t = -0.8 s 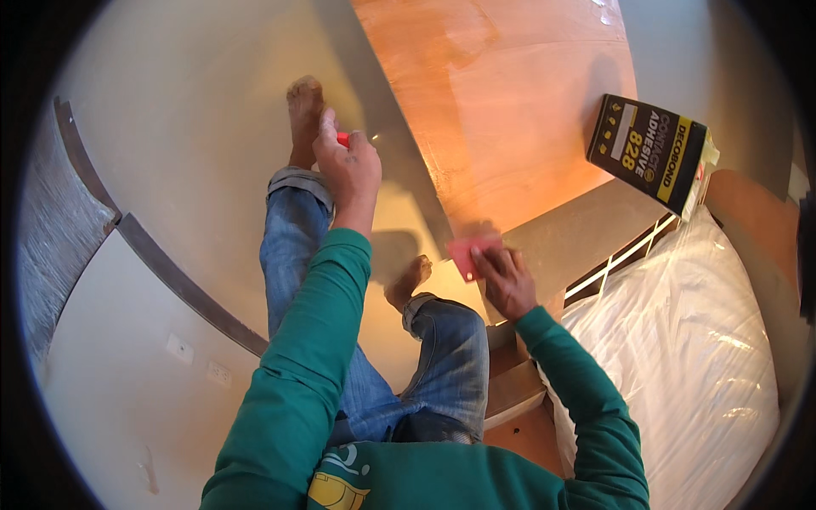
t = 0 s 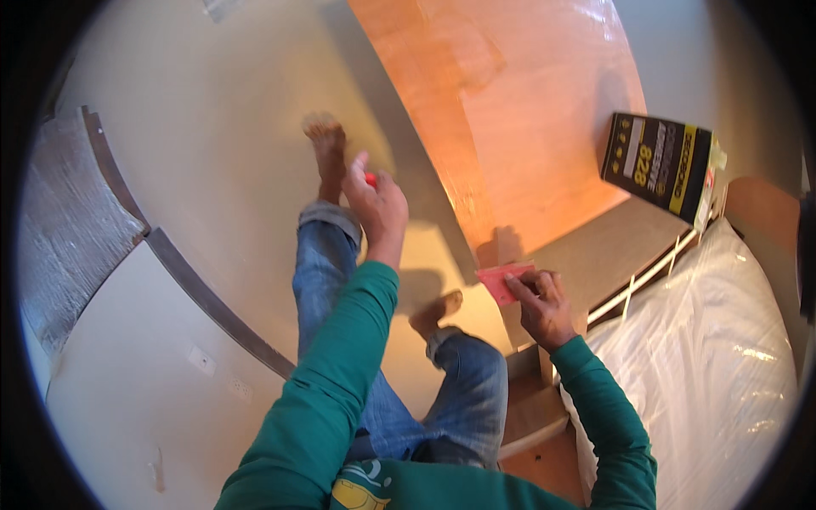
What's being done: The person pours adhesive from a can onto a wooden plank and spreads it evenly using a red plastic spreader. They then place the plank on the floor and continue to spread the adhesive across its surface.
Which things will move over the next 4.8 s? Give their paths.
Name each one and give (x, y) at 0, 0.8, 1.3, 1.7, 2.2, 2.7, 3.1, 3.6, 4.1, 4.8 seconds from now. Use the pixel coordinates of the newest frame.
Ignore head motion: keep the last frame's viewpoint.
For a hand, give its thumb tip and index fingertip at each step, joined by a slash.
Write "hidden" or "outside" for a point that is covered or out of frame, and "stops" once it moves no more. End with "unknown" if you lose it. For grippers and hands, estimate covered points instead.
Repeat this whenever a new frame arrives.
red plastic spreader: (505, 282) (430, 28) (635, 51) outside (608, 36) (487, 30) outside (561, 39) outside outside
small red cap: (371, 180) (355, 134) (352, 113) (343, 102) (353, 112) (347, 125) (341, 124) (352, 129) (327, 118) (165, 213)
left hand: (379, 174)/(363, 155) (368, 125)/(359, 111) (367, 106)/(359, 95) (358, 88)/(354, 88) (361, 104)/(356, 93) (359, 116)/(348, 109) (355, 115)/(345, 107) (363, 122)/(350, 112) (342, 107)/(336, 101) (172, 207)/(171, 199)
right hand: (527, 290)/(514, 269) (482, 38)/(468, 20) (637, 52)/(640, 53) outside (626, 43)/(612, 30) (473, 50)/(491, 26) outside (579, 48)/(563, 33) (398, 2)/outside outside

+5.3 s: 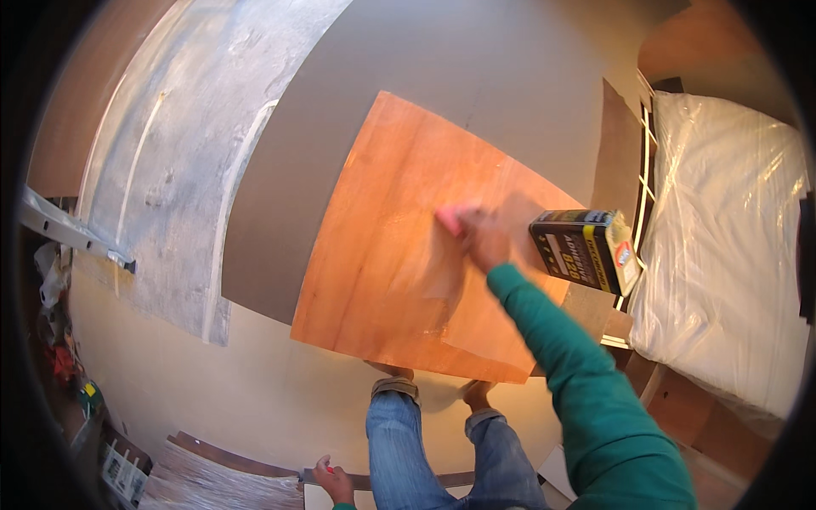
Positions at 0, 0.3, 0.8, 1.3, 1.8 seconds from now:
red plastic spreader: (451, 219) (441, 321) (488, 366) (367, 438) (407, 436)
black and yellow adhesive can: (584, 250) (584, 250) (584, 250) (600, 254) (638, 299)
left hand: (335, 471)/(326, 460) (352, 451)/(350, 446) (485, 399)/(478, 400) (373, 462)/(370, 468) (414, 462)/(408, 464)
right hand: (463, 229)/(456, 219) (449, 326)/(444, 319) (518, 388)/(511, 352) (582, 276)/(585, 256) (611, 313)/(622, 298)

